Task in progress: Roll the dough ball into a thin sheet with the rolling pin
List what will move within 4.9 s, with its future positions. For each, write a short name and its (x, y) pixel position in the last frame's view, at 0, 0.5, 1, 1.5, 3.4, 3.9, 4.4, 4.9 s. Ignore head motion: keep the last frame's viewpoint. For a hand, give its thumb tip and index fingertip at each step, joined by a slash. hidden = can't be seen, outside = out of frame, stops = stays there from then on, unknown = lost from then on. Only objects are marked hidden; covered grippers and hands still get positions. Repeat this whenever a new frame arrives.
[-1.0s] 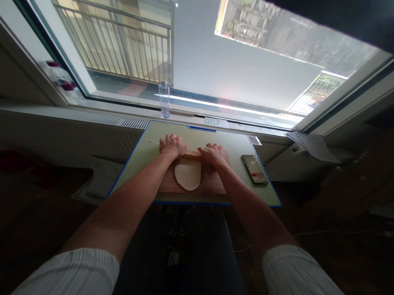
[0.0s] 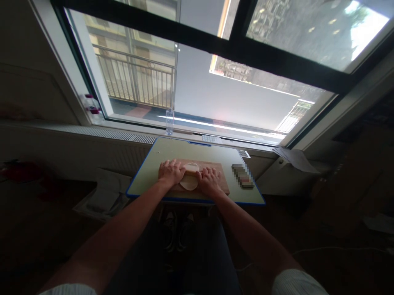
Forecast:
left hand: (184, 166)/(182, 165) (185, 165)/(185, 160) (188, 163)/(186, 159) (189, 160)/(186, 155) (186, 160)/(184, 158) stops

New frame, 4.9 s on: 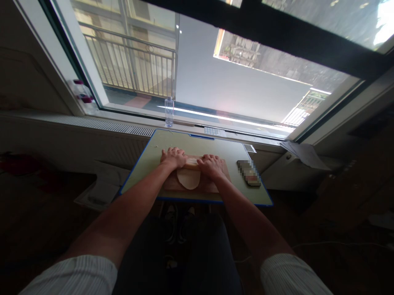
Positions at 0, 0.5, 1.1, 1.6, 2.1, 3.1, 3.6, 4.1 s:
left hand: (186, 155)/(184, 155) (186, 153)/(184, 154) (186, 150)/(183, 151) (187, 146)/(183, 145) (187, 144)/(184, 143) (184, 157)/(182, 155) (184, 158)/(182, 156) (186, 154)/(183, 152)
right hand: (200, 160)/(203, 159) (198, 158)/(202, 159) (200, 155)/(203, 159) (201, 149)/(205, 154) (200, 149)/(204, 152) (203, 161)/(205, 160) (203, 166)/(203, 164) (201, 160)/(202, 158)

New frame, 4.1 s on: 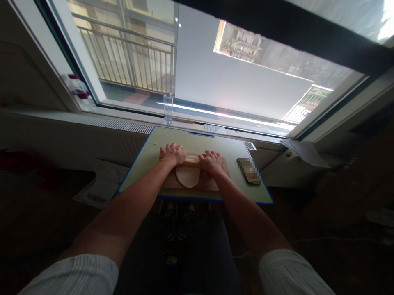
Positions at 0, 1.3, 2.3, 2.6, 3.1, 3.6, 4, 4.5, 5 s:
wooden rolling pin: (192, 163) (191, 159) (192, 169) (191, 175) (189, 174) (188, 169) (187, 166) (185, 162) (185, 163)
left hand: (186, 152)/(182, 150) (186, 144)/(182, 143) (183, 158)/(182, 155) (184, 168)/(184, 160) (180, 166)/(179, 163) (180, 161)/(179, 156) (181, 156)/(179, 152) (179, 149)/(178, 146) (179, 151)/(178, 149)
right hand: (201, 157)/(202, 156) (200, 148)/(207, 149) (202, 165)/(205, 160) (200, 173)/(201, 168) (200, 166)/(201, 160) (198, 161)/(197, 156) (196, 158)/(195, 153) (194, 151)/(194, 148) (193, 153)/(197, 152)

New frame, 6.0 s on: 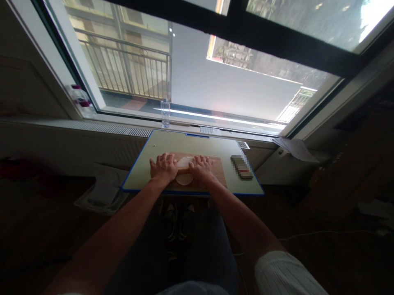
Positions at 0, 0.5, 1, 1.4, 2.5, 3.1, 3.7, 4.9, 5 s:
wooden rolling pin: (183, 170) (183, 167) (183, 164) (182, 164) (183, 168) (182, 165) (183, 160) (183, 166) (182, 165)
left hand: (175, 161)/(175, 157) (175, 155)/(175, 154) (174, 148)/(174, 148) (174, 147)/(173, 148) (174, 159)/(173, 156) (175, 151)/(173, 150) (174, 144)/(172, 144) (176, 159)/(175, 153) (175, 158)/(175, 153)
right hand: (191, 163)/(195, 157) (189, 157)/(194, 154) (187, 150)/(194, 149) (187, 149)/(194, 149) (189, 161)/(194, 156) (186, 153)/(194, 151) (187, 144)/(194, 145) (189, 157)/(194, 154) (188, 158)/(194, 155)

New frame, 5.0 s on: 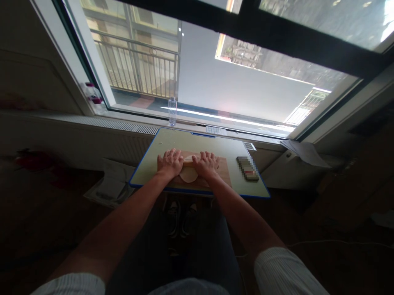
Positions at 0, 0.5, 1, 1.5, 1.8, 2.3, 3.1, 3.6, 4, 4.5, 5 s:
left hand: (182, 157)/(182, 152) (182, 152)/(182, 149) (184, 147)/(182, 144) (183, 143)/(181, 141) (183, 144)/(181, 143) (183, 148)/(182, 145) (183, 161)/(181, 155) (183, 162)/(181, 155) (182, 154)/(181, 151) (182, 149)/(181, 147) (182, 146)/(181, 144)
right hand: (195, 157)/(200, 154) (193, 152)/(198, 150) (191, 144)/(200, 145) (191, 140)/(200, 142) (191, 141)/(200, 143) (192, 145)/(201, 146) (197, 160)/(202, 156) (197, 160)/(204, 156) (196, 154)/(199, 153) (192, 147)/(199, 146) (192, 143)/(200, 144)

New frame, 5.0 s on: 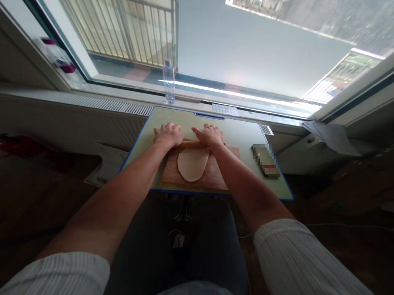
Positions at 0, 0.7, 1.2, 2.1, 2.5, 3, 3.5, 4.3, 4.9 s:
wooden rolling pin: (190, 144) (191, 151) (196, 158) (198, 149) (199, 150) (200, 154) (201, 161) (199, 155) (199, 156)
left hand: (181, 131)/(180, 128) (184, 142)/(182, 139) (187, 143)/(181, 148) (191, 134)/(186, 131) (191, 134)/(187, 132) (191, 140)/(189, 138) (191, 154)/(188, 146) (195, 139)/(188, 132) (193, 137)/(187, 134)
right hand: (193, 127)/(204, 127) (199, 144)/(205, 141) (210, 150)/(214, 149) (206, 139)/(210, 135) (212, 138)/(218, 134) (214, 145)/(218, 141) (215, 157)/(224, 150) (211, 146)/(211, 140) (210, 140)/(216, 139)

